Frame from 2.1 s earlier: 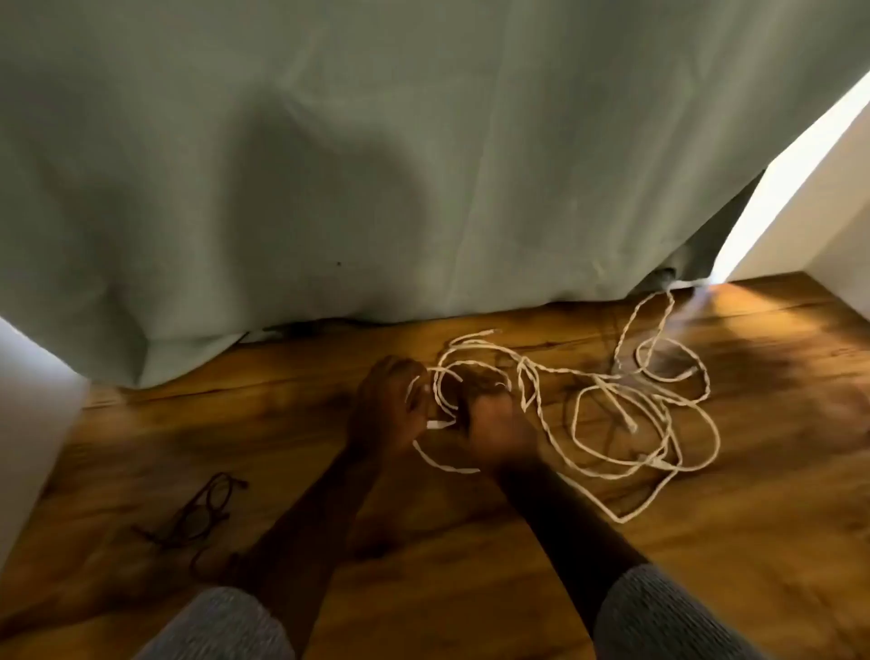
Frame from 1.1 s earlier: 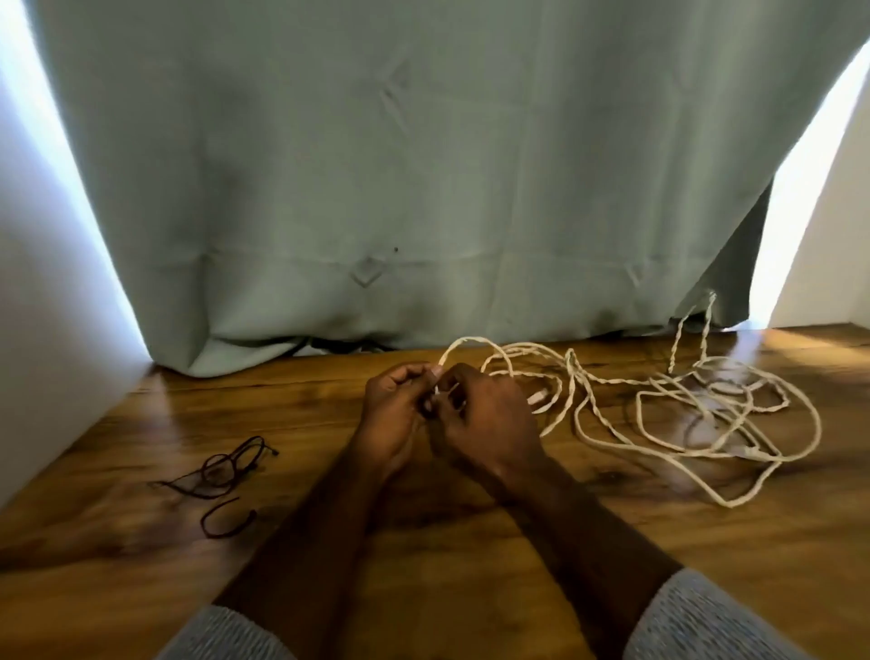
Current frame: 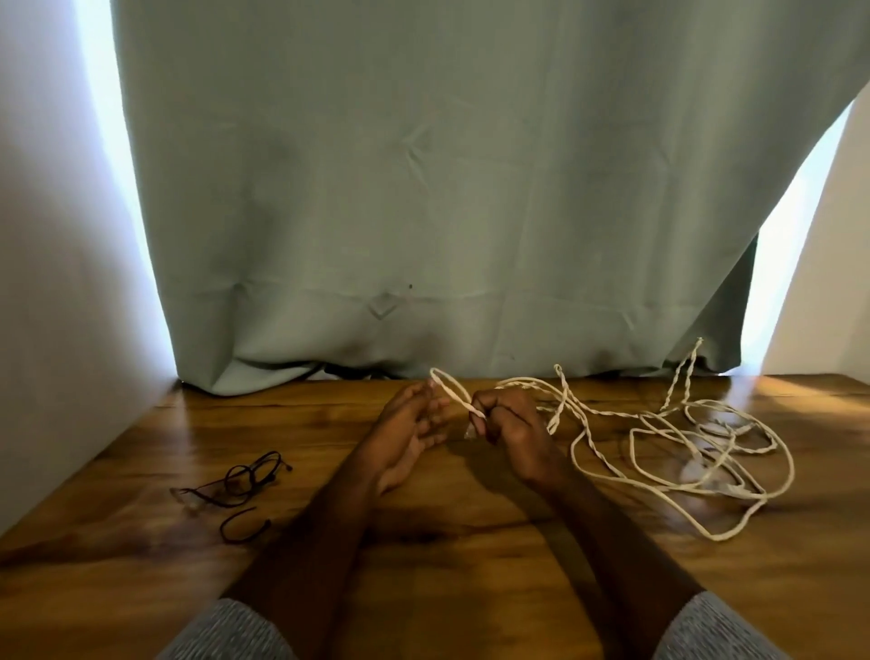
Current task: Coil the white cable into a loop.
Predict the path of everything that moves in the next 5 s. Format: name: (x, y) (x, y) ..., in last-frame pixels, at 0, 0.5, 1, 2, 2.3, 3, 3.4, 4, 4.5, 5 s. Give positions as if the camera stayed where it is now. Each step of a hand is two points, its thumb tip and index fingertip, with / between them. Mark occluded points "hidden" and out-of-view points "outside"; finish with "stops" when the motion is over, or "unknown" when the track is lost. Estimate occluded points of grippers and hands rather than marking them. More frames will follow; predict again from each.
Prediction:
twisted white cable: (544, 392) (552, 392) (491, 393) (530, 388) (506, 391) (591, 385) (572, 399) (588, 389) (575, 392) (561, 401)
left hand: (435, 389)/(444, 388) (434, 387)/(439, 392) (430, 368)/(433, 386) (395, 345)/(395, 341) (394, 362)/(412, 374) (436, 392)/(446, 363) (437, 375)/(439, 363) (465, 361)/(478, 398) (447, 322)/(474, 301) (415, 330)/(407, 314)
right hand: (484, 413)/(478, 433) (465, 407)/(461, 401) (502, 351)/(500, 342) (466, 459)/(478, 453) (528, 452)/(516, 427) (529, 435)/(524, 413) (443, 420)/(437, 430) (493, 361)/(483, 366) (460, 382)/(459, 367) (431, 435)/(424, 404)

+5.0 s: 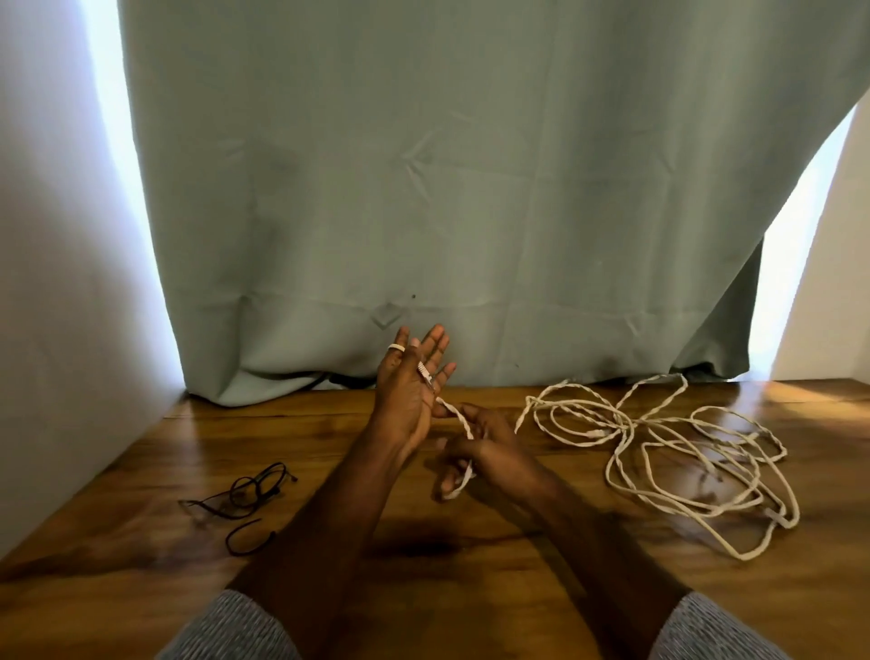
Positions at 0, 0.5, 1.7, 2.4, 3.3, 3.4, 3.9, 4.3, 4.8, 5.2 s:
twisted white cable: (564, 411) (565, 409) (561, 385) (578, 331) (613, 284) (608, 284) (622, 214) (568, 281) (589, 282) (535, 395)
white cable with smooth sections: (707, 472) (707, 472) (707, 472) (707, 472) (707, 472) (707, 472) (737, 464) (730, 475) (713, 483) (713, 483)
left hand: (418, 341)/(410, 325) (466, 388)/(472, 400) (538, 383)/(532, 390) (533, 298)/(525, 317) (593, 299)/(597, 314) (588, 269)/(599, 284) (493, 321)/(482, 330) (526, 343)/(503, 342) (542, 343)/(541, 374) (535, 386)/(495, 416)
right hand: (434, 446)/(427, 415) (487, 460)/(476, 451) (529, 306)/(534, 323) (613, 342)/(618, 345) (639, 172)/(642, 198) (622, 201)/(635, 225) (868, 107)/outside (680, 228)/(682, 255) (724, 185)/(721, 183) (575, 356)/(551, 323)

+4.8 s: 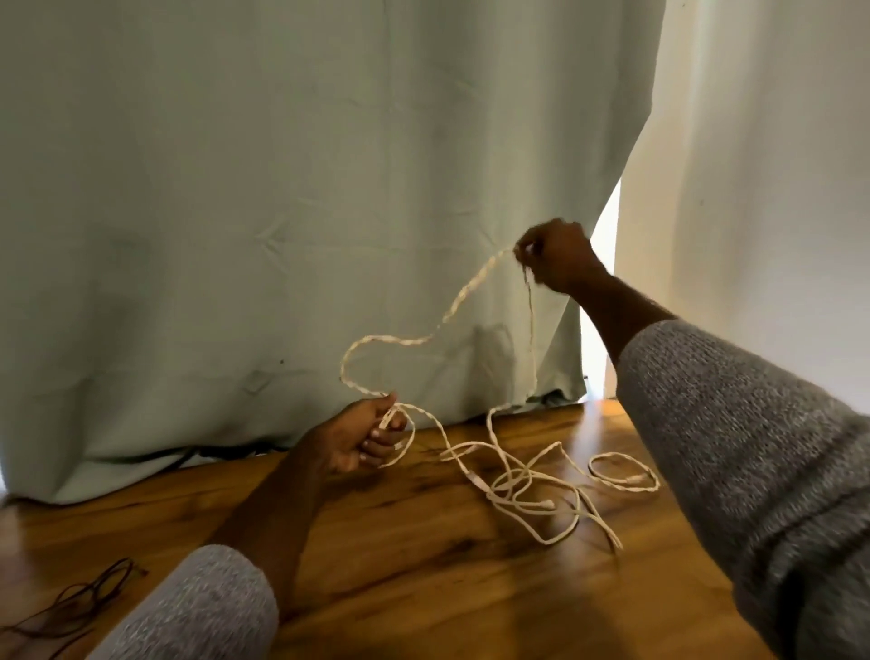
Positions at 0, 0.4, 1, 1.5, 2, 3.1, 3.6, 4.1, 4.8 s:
twisted white cable: (428, 340) (383, 446) (335, 467) (323, 451) (319, 463) (309, 468) (326, 468) (323, 473) (348, 470)
left hand: (396, 395)/(394, 425) (379, 439)/(345, 472) (324, 458)/(288, 496) (295, 430)/(271, 470) (291, 428)/(293, 463) (264, 418)/(286, 425) (291, 426)/(320, 456) (287, 428)/(294, 422) (353, 446)/(357, 508)
right hand: (517, 260)/(514, 258) (417, 407)/(397, 379) (341, 427)/(337, 423) (303, 460)/(302, 425) (323, 438)/(308, 466) (297, 539)/(296, 496) (248, 584)/(266, 490) (290, 486)/(281, 482) (358, 424)/(359, 414)

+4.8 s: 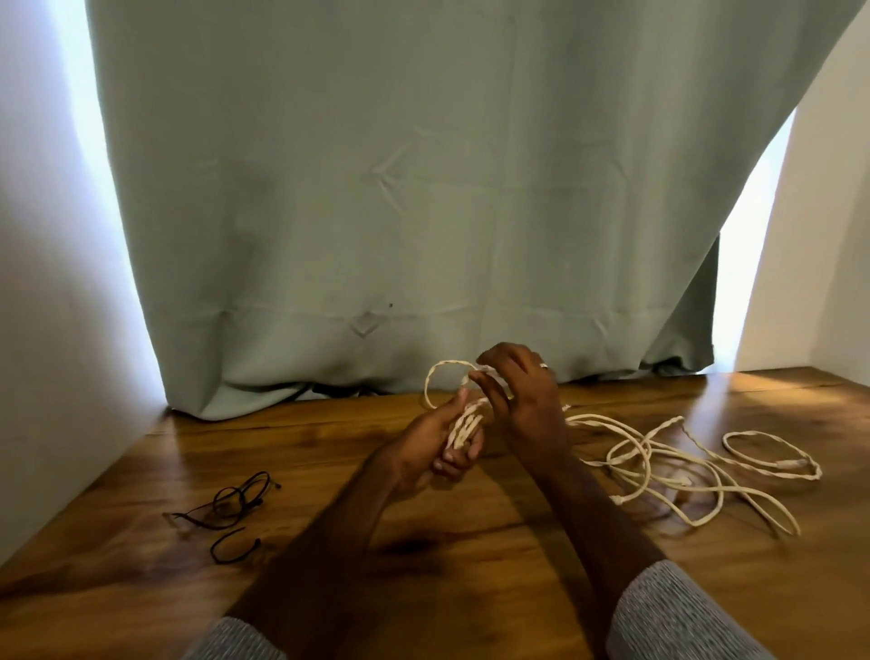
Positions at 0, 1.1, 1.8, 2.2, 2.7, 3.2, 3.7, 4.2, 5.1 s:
twisted white cable: (466, 415) (458, 407) (442, 416) (450, 439) (460, 434) (461, 438) (455, 416) (433, 422) (427, 427)
left hand: (471, 392)/(477, 454) (435, 365)/(420, 408) (412, 366)/(441, 396) (438, 377)/(432, 425) (437, 375)/(439, 407) (437, 376)/(437, 411) (412, 354)/(457, 362) (408, 356)/(426, 354) (399, 381)/(409, 391)
right hand: (477, 370)/(477, 360) (494, 361)/(494, 379) (462, 423)/(454, 404) (449, 396)/(442, 408) (458, 371)/(455, 405) (460, 379)/(459, 411) (448, 421)/(433, 428) (432, 463)/(420, 458) (456, 491)/(452, 482)

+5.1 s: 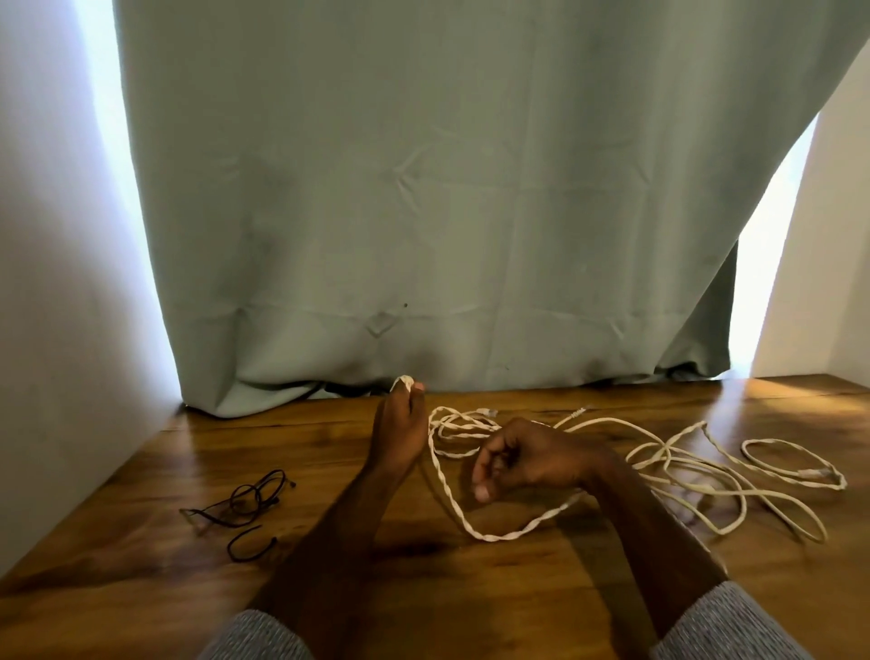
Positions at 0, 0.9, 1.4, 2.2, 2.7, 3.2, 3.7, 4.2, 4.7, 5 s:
twisted white cable: (442, 429) (488, 432) (483, 425) (461, 412) (464, 434) (474, 435) (482, 458) (476, 432) (477, 423) (480, 402)
left hand: (415, 382)/(424, 392) (454, 397)/(464, 421) (468, 393)/(481, 420) (423, 360)/(440, 398) (443, 379)/(434, 406) (447, 384)/(448, 418) (477, 401)/(462, 432) (449, 372)/(447, 409) (449, 371)/(451, 406) (444, 351)/(462, 381)
right hand: (475, 494)/(470, 484) (557, 352)/(543, 364) (524, 373)/(517, 373) (449, 365)/(474, 380) (464, 429)/(469, 434) (492, 405)/(501, 371) (471, 403)/(468, 413) (478, 385)/(457, 406) (475, 374)/(466, 398) (496, 381)/(471, 400)

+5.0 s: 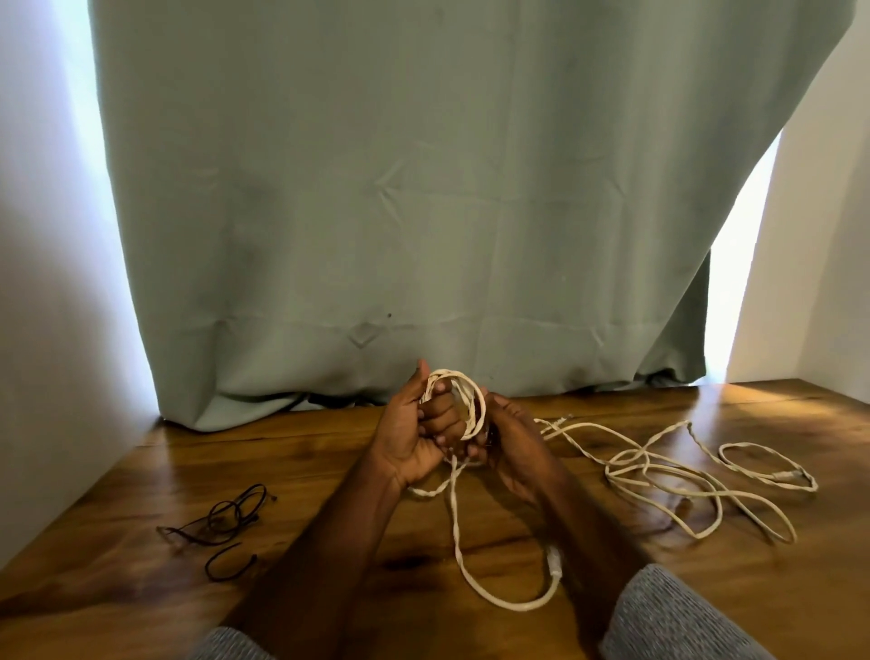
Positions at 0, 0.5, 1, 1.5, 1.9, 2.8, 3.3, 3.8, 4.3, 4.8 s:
twisted white cable: (462, 412) (446, 404) (406, 378) (454, 424) (434, 407) (446, 425) (449, 427) (449, 425) (448, 432) (436, 426)
left hand: (426, 361)/(444, 391) (427, 342)/(459, 338) (378, 328)/(401, 319) (433, 394)/(447, 410) (417, 394)/(435, 422) (425, 387)/(425, 420) (427, 384)/(432, 416) (431, 388)/(445, 415) (437, 399)/(456, 423) (415, 386)/(414, 411)
right hand: (478, 391)/(454, 410) (454, 403)/(445, 419) (425, 459)/(430, 413) (431, 418)/(417, 436) (482, 404)/(455, 404) (434, 403)/(420, 413) (466, 389)/(442, 432) (461, 389)/(455, 419) (460, 391)/(451, 419) (462, 395)/(445, 410)

